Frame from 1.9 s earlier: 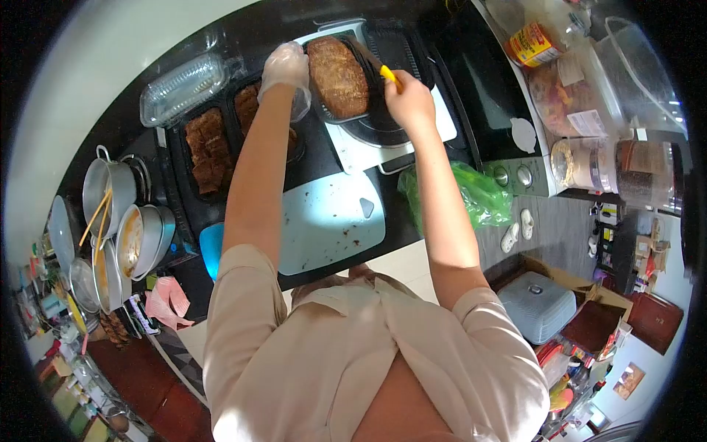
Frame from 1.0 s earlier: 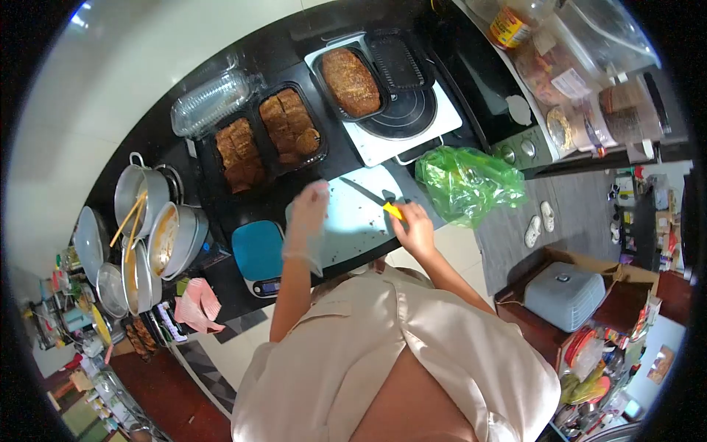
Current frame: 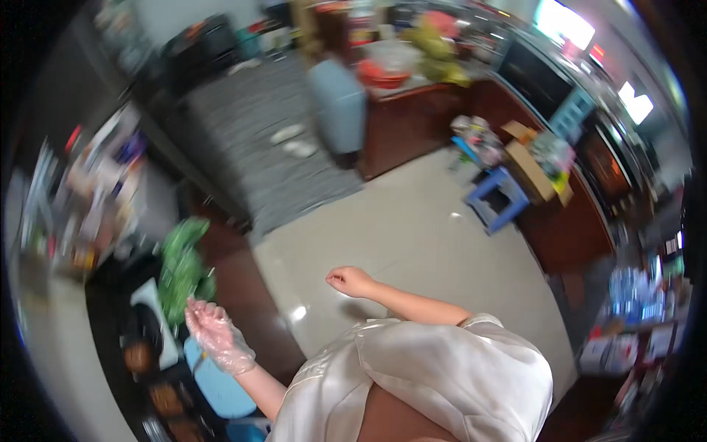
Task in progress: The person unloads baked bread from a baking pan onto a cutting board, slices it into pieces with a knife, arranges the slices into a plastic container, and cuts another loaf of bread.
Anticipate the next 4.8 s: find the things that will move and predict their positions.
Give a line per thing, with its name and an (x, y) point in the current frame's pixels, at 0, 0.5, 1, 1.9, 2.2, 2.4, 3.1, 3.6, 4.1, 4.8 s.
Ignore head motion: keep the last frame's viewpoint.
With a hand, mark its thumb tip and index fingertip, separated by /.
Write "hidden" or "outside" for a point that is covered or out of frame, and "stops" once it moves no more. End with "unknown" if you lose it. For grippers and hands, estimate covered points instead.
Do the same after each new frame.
yellow-handled knife: (200, 360) (200, 360) (200, 360) (200, 360) (200, 360) (200, 360) (200, 360) (200, 360) (200, 360) (308, 133)
oval metal baking pan: hidden hidden (541, 30) (539, 36) (538, 38) (538, 34) (499, 13) (412, 70) (410, 98) (332, 142)
sesame-topped bread loaf: hidden hidden hidden hidden hidden hidden (496, 16) (415, 69) (410, 98) (334, 141)
left hand: (185, 309)/(189, 297) (396, 101)/(404, 99) (448, 50)/(453, 52) (470, 24)/(474, 28) (469, 25)/(472, 29) (468, 26)/(471, 30) (445, 45)/(448, 47) (434, 79)/(416, 84) (428, 106)/(405, 110) (335, 138)/(318, 159)
right hand: (331, 280)/(330, 278) (508, 190)/(501, 193) (546, 76)/(542, 77) (538, 39)/(548, 41) (538, 44)/(547, 42) (538, 40)/(548, 38) (503, 20)/(484, 11) (411, 58)/(407, 62) (396, 78)/(398, 97) (327, 128)/(316, 125)

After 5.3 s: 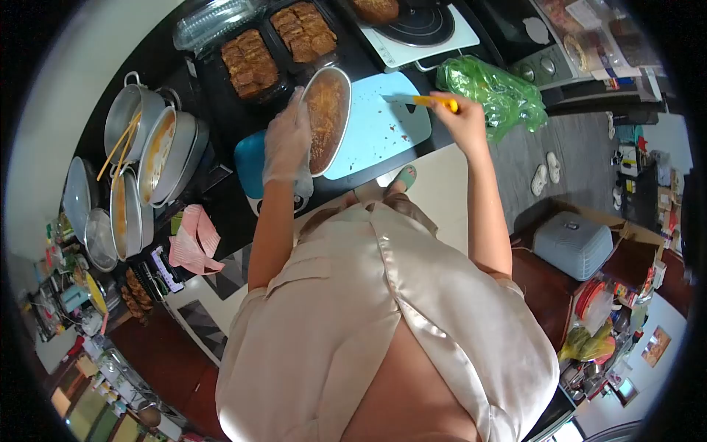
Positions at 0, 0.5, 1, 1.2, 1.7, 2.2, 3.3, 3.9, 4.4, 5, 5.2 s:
yellow-handled knife: (422, 101) (422, 89) (384, 87) (384, 98) (386, 140) (391, 113) (411, 122) (408, 117) (419, 117) (401, 108) (409, 113)
oval metal baking pan: (327, 120) (334, 120) (338, 120) (336, 120) (328, 128) (341, 138) (342, 129) (345, 133) (352, 139) (345, 131) (352, 132)
sesame-topped bread loaf: (325, 122) (333, 121) (337, 121) (336, 121) (328, 131) (341, 138) (343, 130) (345, 134) (352, 140) (345, 131) (352, 133)
left hand: (303, 105)/(301, 90) (315, 108)/(306, 97) (321, 106)/(314, 110) (317, 107)/(313, 101) (309, 126)/(305, 122) (322, 161)/(316, 170) (338, 104)/(336, 103) (340, 106)/(340, 103) (337, 114)/(336, 112) (337, 106)/(337, 102) (342, 112)/(342, 104)
right hand: (432, 103)/(432, 96) (404, 80)/(404, 90) (372, 79)/(377, 85) (371, 93)/(375, 101) (375, 136)/(372, 145) (377, 118)/(388, 120) (401, 119)/(405, 121) (392, 117)/(400, 116) (408, 110)/(408, 121) (391, 107)/(395, 106) (398, 112)/(400, 119)

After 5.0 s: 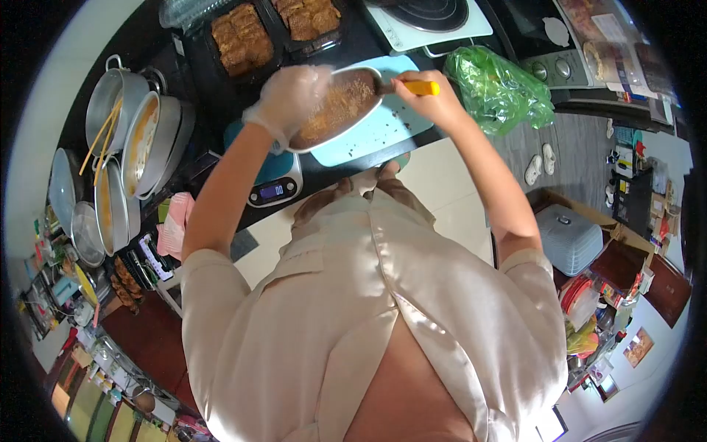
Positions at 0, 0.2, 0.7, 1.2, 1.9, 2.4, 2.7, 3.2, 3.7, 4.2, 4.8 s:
yellow-handled knife: (407, 87) (414, 90) (397, 131) (429, 76) (396, 140) (432, 108) (420, 92) (436, 92) (424, 99) (411, 81) (411, 81)
oval metal baking pan: (336, 108) (345, 110) (353, 100) (350, 107) (352, 104) (346, 117) (342, 124) (338, 124) (334, 127) (343, 131) (348, 125)
sesame-topped bread loaf: (336, 109) (344, 111) (353, 101) (349, 109) (352, 104) (346, 118) (341, 125) (335, 133) (337, 129) (343, 141) (348, 123)
left hand: (328, 80)/(327, 74) (334, 87)/(333, 77) (333, 88)/(333, 78) (326, 93)/(323, 80) (334, 96)/(333, 80) (326, 106)/(324, 94) (319, 109)/(318, 100) (313, 111)/(314, 99) (310, 122)/(302, 116) (352, 99)/(332, 93) (333, 83)/(329, 95)
right hand: (393, 84)/(396, 82) (398, 89)/(399, 96) (378, 138)/(376, 150) (421, 66)/(416, 71) (382, 146)/(378, 158) (427, 108)/(415, 107) (399, 98)/(399, 85) (376, 131)/(368, 122) (411, 117)/(404, 104) (354, 171)/(368, 175) (388, 126)/(389, 117)

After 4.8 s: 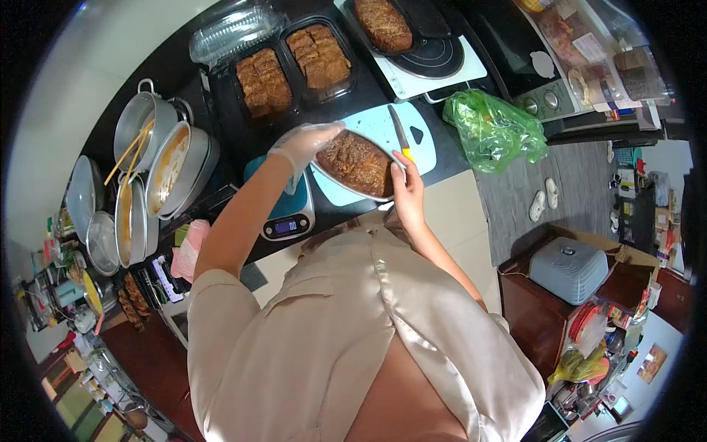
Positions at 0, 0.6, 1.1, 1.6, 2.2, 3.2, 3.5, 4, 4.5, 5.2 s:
oval metal baking pan: (356, 166) (366, 160) (376, 162) (380, 161) (374, 161) (392, 160) (392, 161) (409, 157) (450, 125) (155, 167)
sesame-topped bread loaf: (356, 164) (365, 160) (375, 162) (377, 162) (373, 162) (386, 161) (376, 166) (377, 154) (333, 154) (350, 165)
left hand: (343, 126)/(339, 137) (334, 120)/(353, 136) (335, 119)/(365, 133) (354, 122)/(377, 137) (348, 123)/(385, 141) (359, 115)/(395, 136) (355, 124)/(399, 138) (339, 115)/(393, 127) (302, 127)/(350, 127) (339, 135)/(343, 129)
right hand: (392, 166)/(393, 158) (406, 149)/(395, 137) (414, 147)/(403, 137) (412, 141)/(401, 133) (411, 147)/(403, 138) (428, 132)/(417, 132) (417, 136)/(407, 135) (431, 117)/(420, 117) (512, 122)/(499, 114) (158, 92)/(164, 105)

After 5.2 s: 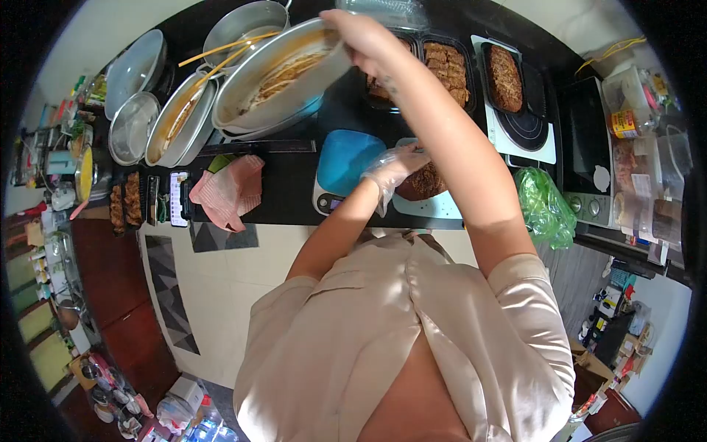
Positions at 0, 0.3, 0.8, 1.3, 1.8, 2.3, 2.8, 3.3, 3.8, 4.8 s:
yellow-handled knife: (486, 166) (486, 166) (486, 166) (488, 186) (492, 185) (494, 190) (487, 207) (467, 209) (461, 200) (455, 220)
sesame-topped bread loaf: (421, 180) (412, 189) (427, 176) (438, 170) (455, 182) (457, 187) (456, 191) (455, 191) (456, 191) (445, 197)
left hand: (429, 151)/(428, 146) (424, 159)/(427, 146) (428, 164)/(420, 159) (448, 169)/(444, 154) (442, 200)/(461, 179) (444, 199)/(466, 172) (443, 208)/(447, 167) (447, 198)/(446, 168) (441, 207)/(449, 175) (429, 208)/(421, 175)
right hand: (319, 11)/(310, 27) (289, 23)/(290, 39) (483, 191)/(490, 191) (483, 204)/(489, 196) (482, 198)/(494, 191) (482, 207)/(495, 194) (477, 229)/(477, 225) (456, 229)/(455, 238) (449, 214)/(449, 225) (444, 242)/(444, 250)

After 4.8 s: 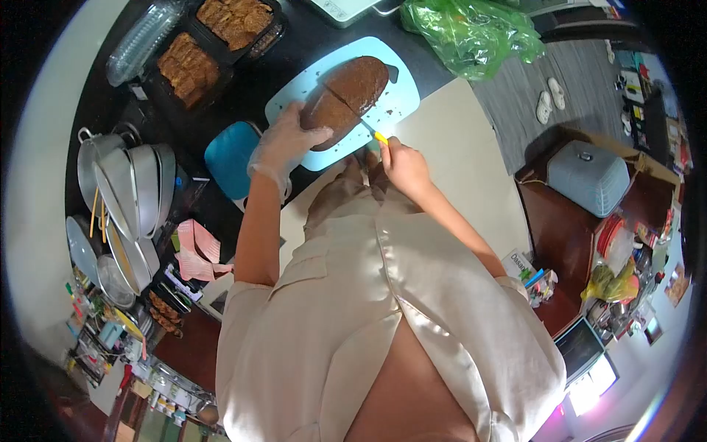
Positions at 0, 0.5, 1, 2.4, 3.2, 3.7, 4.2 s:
yellow-handled knife: (362, 122) (365, 119) (353, 118) (381, 87) (347, 37) outside outside
sesame-topped bread loaf: (345, 102) (356, 88) stops
cut half of bread loaf: hidden (317, 125) (320, 125) (302, 70) (99, 212) (121, 199) (109, 208)
left hand: (326, 134)/(300, 107) (313, 134)/(304, 121) (313, 133)/(310, 120) (286, 83)/(276, 58) (95, 238)/(84, 220) (124, 217)/(118, 201) (95, 241)/(91, 234)
right hand: (381, 145)/(391, 151) (390, 144)/(401, 147) (368, 142)/(381, 145) (391, 99)/(392, 116) (368, 63)/(372, 80) outside outside

